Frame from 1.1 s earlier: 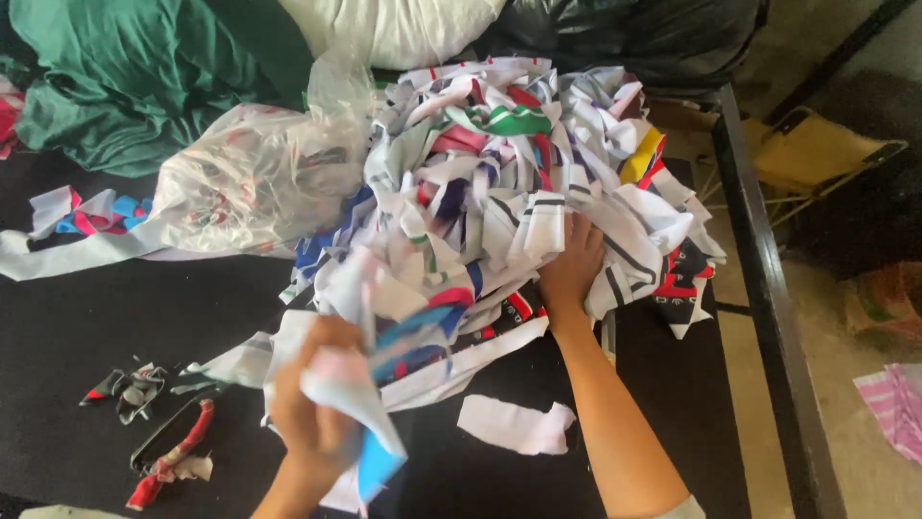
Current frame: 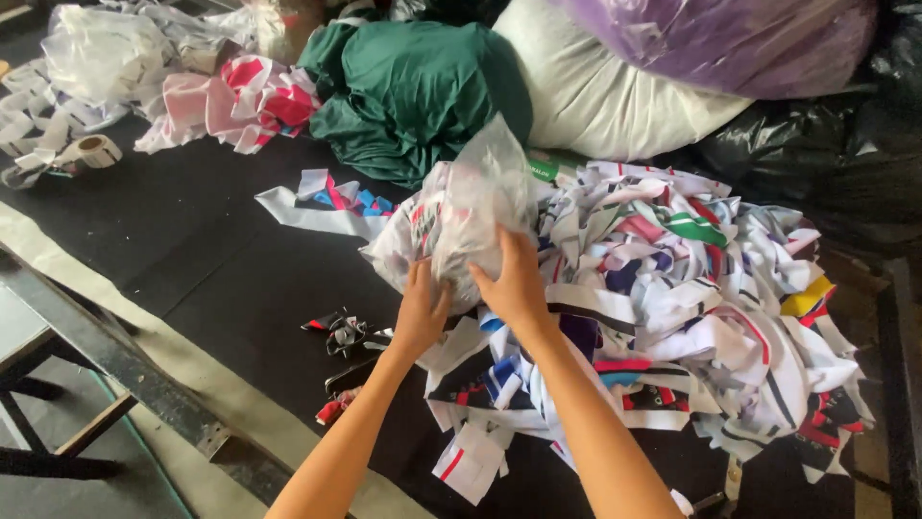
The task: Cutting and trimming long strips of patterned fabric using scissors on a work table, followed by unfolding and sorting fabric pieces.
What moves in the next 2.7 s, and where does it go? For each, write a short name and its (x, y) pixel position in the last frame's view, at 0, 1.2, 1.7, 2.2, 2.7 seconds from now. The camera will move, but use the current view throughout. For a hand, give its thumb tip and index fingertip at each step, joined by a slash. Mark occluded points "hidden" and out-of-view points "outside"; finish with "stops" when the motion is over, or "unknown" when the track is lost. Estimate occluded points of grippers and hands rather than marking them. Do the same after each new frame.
clear plastic bag of fabric scraps: (454, 219) (508, 221) (527, 229) (514, 234) (548, 258)
left hand: (449, 286)/(441, 269) (447, 214)/(445, 211) (533, 270)/(528, 217) (486, 268)/(477, 257) (525, 271)/(500, 220)
right hand: (470, 268)/(498, 225) (580, 351)/(605, 298) (584, 347)/(614, 301) (584, 351)/(613, 311) (481, 325)/(472, 292)

